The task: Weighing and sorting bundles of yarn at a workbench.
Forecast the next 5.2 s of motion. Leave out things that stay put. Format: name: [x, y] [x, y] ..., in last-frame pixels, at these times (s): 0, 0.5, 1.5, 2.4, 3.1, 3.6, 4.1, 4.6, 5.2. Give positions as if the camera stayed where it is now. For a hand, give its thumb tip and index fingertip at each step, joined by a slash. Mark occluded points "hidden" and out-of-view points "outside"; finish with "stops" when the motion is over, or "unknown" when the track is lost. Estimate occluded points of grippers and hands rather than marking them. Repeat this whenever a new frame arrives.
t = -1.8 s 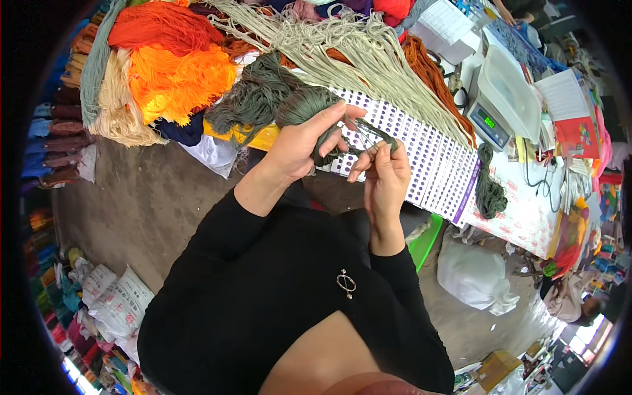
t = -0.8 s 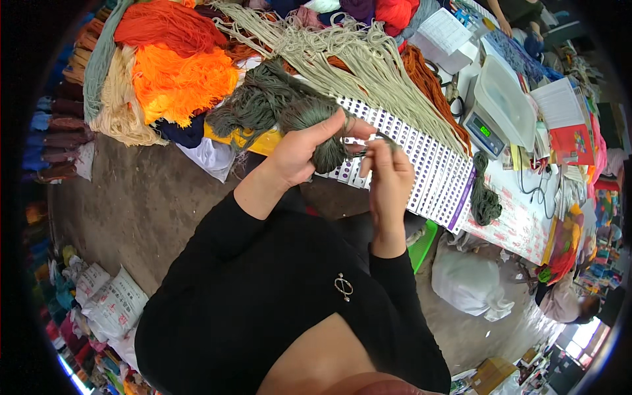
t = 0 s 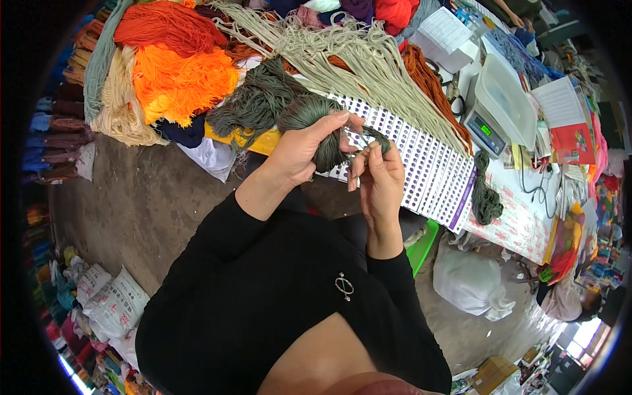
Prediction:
large dark green yarn bundle: [294, 112] [294, 110] [298, 110] [275, 117] [217, 76] [284, 88] [294, 94] [309, 94] [336, 86]
small bunch of dark green yarn strands: [377, 137] [378, 137] [383, 138] [415, 132] [472, 186] [527, 138] [549, 102] [505, 102] [505, 102]
left hand: [341, 113]/[359, 122] [342, 115]/[360, 124] [341, 109]/[369, 127] [254, 46]/[256, 75] [122, 19]/[126, 26] [268, 28]/[280, 36] [283, 58]/[300, 64] [272, 53]/[308, 50] [379, 77]/[392, 99]
right hand: [378, 147]/[367, 149] [384, 145]/[372, 151] [378, 142]/[367, 141] [470, 154]/[462, 160] [550, 239]/[549, 236] unknown

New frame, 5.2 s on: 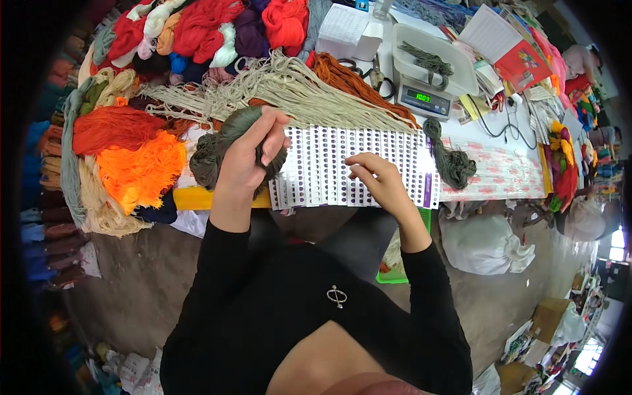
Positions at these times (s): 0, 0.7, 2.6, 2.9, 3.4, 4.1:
large dark green yarn bundle: [233, 138] [231, 147] [235, 167] [238, 167] [238, 166] [238, 154]
small bunch of dark green yarn strands: [430, 62] [430, 62] [306, 120] [304, 124] [303, 126] [295, 143]
left hand: [265, 112]/[285, 124] [263, 115]/[287, 126] [282, 138]/[313, 131] [292, 139]/[323, 132] [290, 136]/[323, 133] [279, 128]/[309, 132]
right hand: [357, 168]/[352, 162] [441, 128]/[439, 121] [311, 159]/[313, 153] [308, 162]/[310, 157] [316, 158]/[313, 153] [319, 165]/[315, 180]

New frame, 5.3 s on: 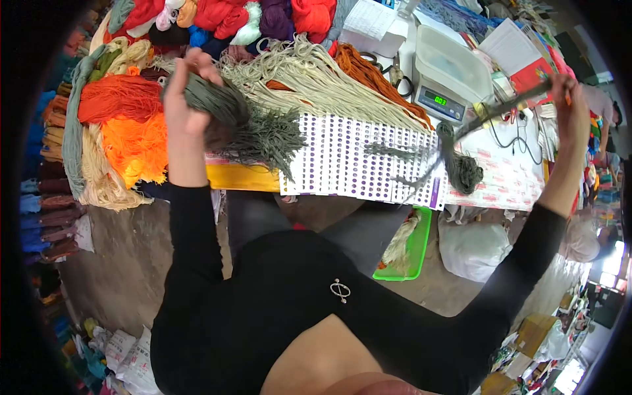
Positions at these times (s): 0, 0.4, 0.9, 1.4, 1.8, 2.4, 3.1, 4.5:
large dark green yarn bundle: [229, 114] [246, 127] [245, 131] [271, 134] [272, 136] [265, 135] [252, 123] [267, 146]
small bunch of dark green yarn strands: [479, 120] [464, 96] [443, 67] [443, 67] [443, 67] [443, 67] [443, 67] [333, 118]
left hand: [175, 63]/[194, 52] [207, 81]/[232, 75] [231, 98]/[262, 101] [330, 120]/[356, 125] [329, 122]/[353, 128] [318, 117]/[345, 123] [277, 108]/[302, 129] [335, 147]/[355, 167]

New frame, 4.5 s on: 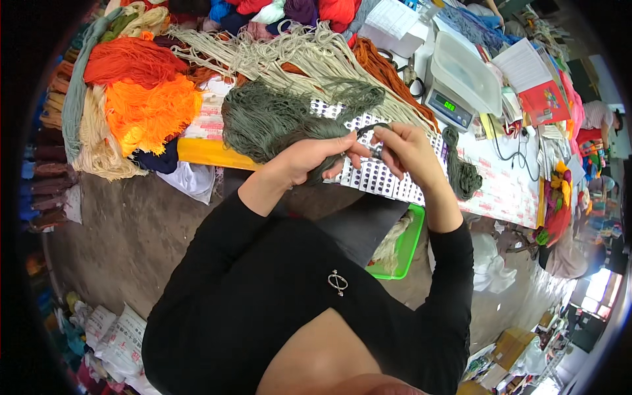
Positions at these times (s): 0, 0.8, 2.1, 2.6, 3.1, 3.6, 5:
left hand: [350, 134]/[367, 156] [351, 118]/[362, 124] [355, 120]/[365, 133] [362, 129]/[380, 133] [364, 128]/[382, 131] [353, 112]/[369, 118] [353, 112]/[372, 119]
right hand: [380, 129]/[377, 145] [378, 142]/[366, 147] [365, 159]/[354, 171] [364, 146]/[362, 148] [363, 143]/[364, 145] [389, 141]/[382, 147] [386, 142]/[373, 143]

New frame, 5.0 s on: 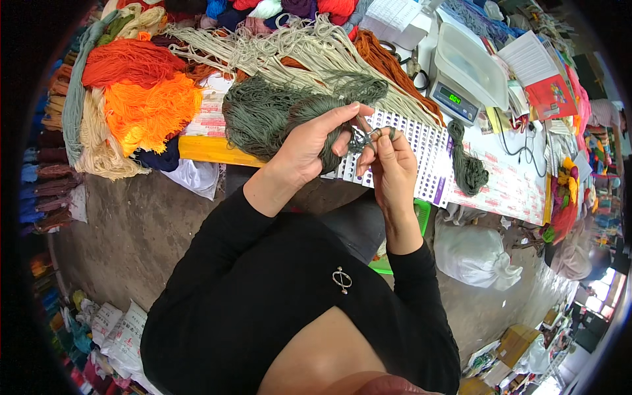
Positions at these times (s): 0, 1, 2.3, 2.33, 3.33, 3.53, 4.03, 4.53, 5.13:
left hand: [351, 106]/[372, 112] [349, 106]/[368, 112] [359, 119]/[382, 128] [359, 118]/[382, 127] [347, 104]/[366, 113] [347, 103]/[367, 115] [352, 106]/[379, 123] [352, 109]/[373, 117] [345, 102]/[372, 122]
right hand: [387, 136]/[374, 138] [388, 138]/[378, 143] [362, 138]/[360, 138] [363, 138]/[362, 138] [399, 135]/[388, 142] [385, 139]/[372, 146] [377, 134]/[371, 130] [376, 136]/[372, 135] [402, 138]/[386, 141]

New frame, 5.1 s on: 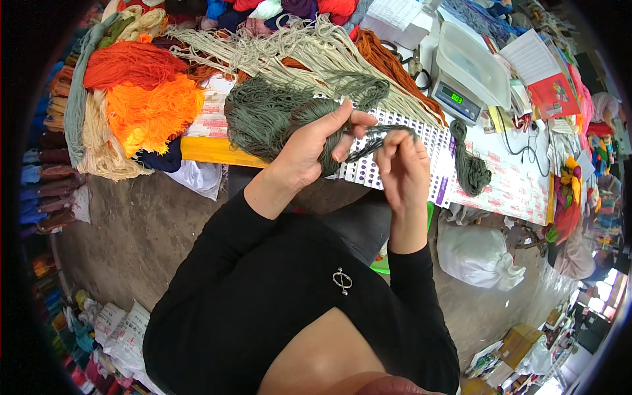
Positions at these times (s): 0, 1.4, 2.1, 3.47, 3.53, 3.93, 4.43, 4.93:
large dark green yarn bundle: [280, 118] [281, 117] [282, 117] [214, 114] [209, 116] [241, 115] [256, 114] [243, 118]
small bunch of dark green yarn strands: [364, 101] [364, 98] [366, 100] [440, 133] [444, 123] [469, 79] [541, 53] [471, 76]
left hand: [345, 102]/[372, 123] [351, 105]/[372, 115] [342, 98]/[375, 121] [109, 91]/[121, 79] [104, 98]/[115, 87] [219, 87]/[233, 87] [216, 102]/[227, 103] [220, 100]/[233, 99]
right hand: [403, 139]/[386, 141] [400, 139]/[385, 145] [405, 139]/[390, 144] [526, 158]/[530, 166] [529, 160]/[533, 169] [574, 52]/[566, 56] unknown

